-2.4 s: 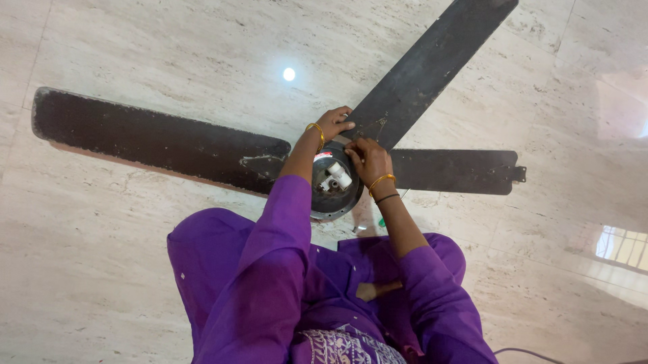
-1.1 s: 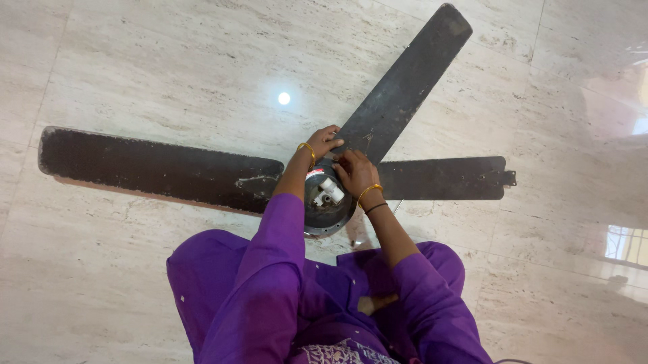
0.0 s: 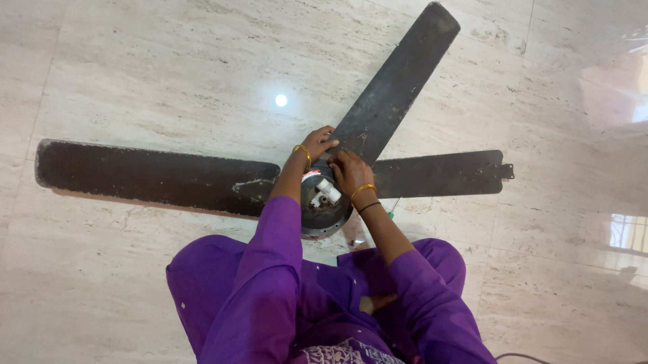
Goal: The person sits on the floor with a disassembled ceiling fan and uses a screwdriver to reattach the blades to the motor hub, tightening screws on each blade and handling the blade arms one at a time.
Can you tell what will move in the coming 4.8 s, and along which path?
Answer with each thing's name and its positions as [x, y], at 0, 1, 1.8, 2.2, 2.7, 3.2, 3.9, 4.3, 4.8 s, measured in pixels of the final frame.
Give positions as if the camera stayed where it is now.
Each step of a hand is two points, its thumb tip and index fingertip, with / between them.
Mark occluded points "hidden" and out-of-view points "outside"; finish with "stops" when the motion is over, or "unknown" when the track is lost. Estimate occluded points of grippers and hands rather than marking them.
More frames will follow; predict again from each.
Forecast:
green-handled screwdriver: [391, 213] hidden [402, 214] [373, 185] [358, 174] [357, 171] [352, 173] [345, 174] [344, 175]
left hand: [347, 139]/[345, 125] [344, 138]/[339, 124] [337, 133]/[330, 118] stops
right hand: [329, 162]/[330, 158] [349, 156]/[353, 150] [397, 209]/[398, 200] [373, 181]/[379, 167] [364, 169]/[370, 160] [363, 167]/[369, 158] [360, 169]/[365, 160] [364, 171]/[359, 142] [364, 168]/[357, 158]

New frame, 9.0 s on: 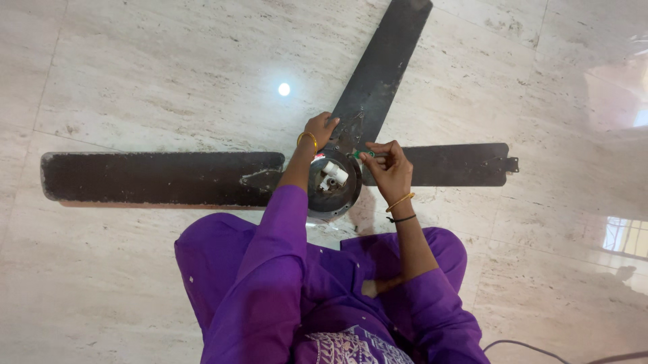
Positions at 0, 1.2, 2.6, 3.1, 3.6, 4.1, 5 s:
dark brown ceiling fan with two attached blades: [329, 182] [321, 163] stops
green-handled screwdriver: [363, 155] [352, 141] [363, 140] [368, 141] [368, 143] [362, 142] [363, 143]
left hand: [343, 115]/[335, 111] [336, 181]/[315, 136] [330, 187]/[321, 129] stops
right hand: [363, 153]/[373, 147] [342, 142]/[347, 134] [357, 134]/[371, 135] [368, 144]/[374, 136] [369, 144]/[375, 138] [362, 145]/[364, 136] [357, 143]/[362, 136]

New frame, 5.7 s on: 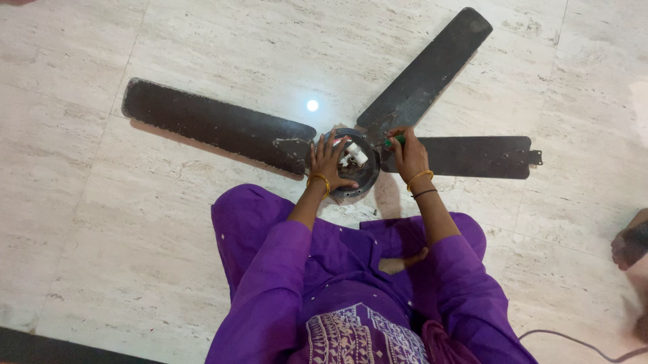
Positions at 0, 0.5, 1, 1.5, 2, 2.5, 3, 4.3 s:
green-handled screwdriver: [392, 141] [380, 133] [374, 133] stops
right hand: [391, 138]/[394, 133] [382, 135]/[381, 129] [377, 130]/[379, 128] [376, 126]/[372, 117] [377, 121]/[382, 121] [380, 129]/[380, 122] [379, 131]/[376, 123] [372, 128]/[382, 119]

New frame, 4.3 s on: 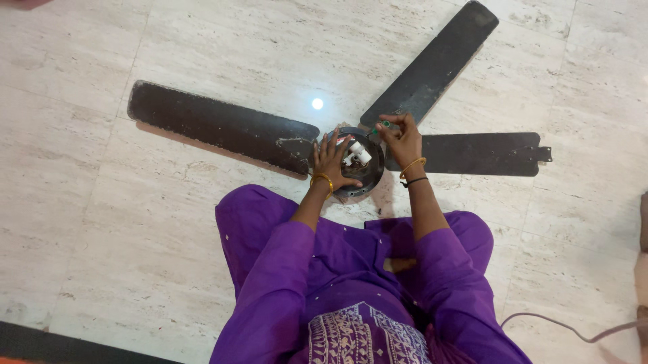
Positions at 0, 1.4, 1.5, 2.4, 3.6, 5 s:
green-handled screwdriver: [379, 127] [384, 127] [384, 129] [391, 128] [397, 142] [387, 138]
right hand: [377, 126]/[387, 117] [383, 122]/[391, 112] [382, 126]/[384, 116] [394, 120]/[408, 126] [399, 138]/[412, 139] [392, 133]/[394, 128]

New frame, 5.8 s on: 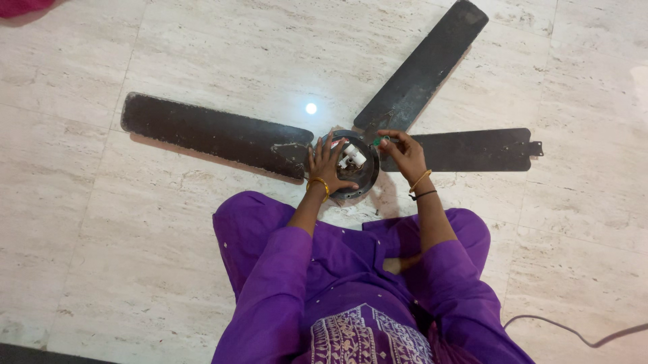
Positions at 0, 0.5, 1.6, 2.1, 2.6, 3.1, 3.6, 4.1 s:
green-handled screwdriver: [380, 141] [387, 141] [387, 141] [386, 141] [390, 138] [377, 141] [380, 140] [405, 156]
left hand: [357, 192]/[344, 137] [357, 190]/[346, 137] [358, 191]/[346, 137] [359, 190]/[346, 136] [359, 188]/[347, 134] [360, 186]/[348, 133] [360, 184]/[347, 132] [360, 178]/[344, 129]
right hand: [383, 141]/[381, 133] [390, 146]/[390, 133] [389, 144]/[390, 132] [388, 143]/[389, 132] [387, 136]/[392, 129] [379, 143]/[372, 130] [368, 142]/[380, 136] [395, 152]/[400, 145]

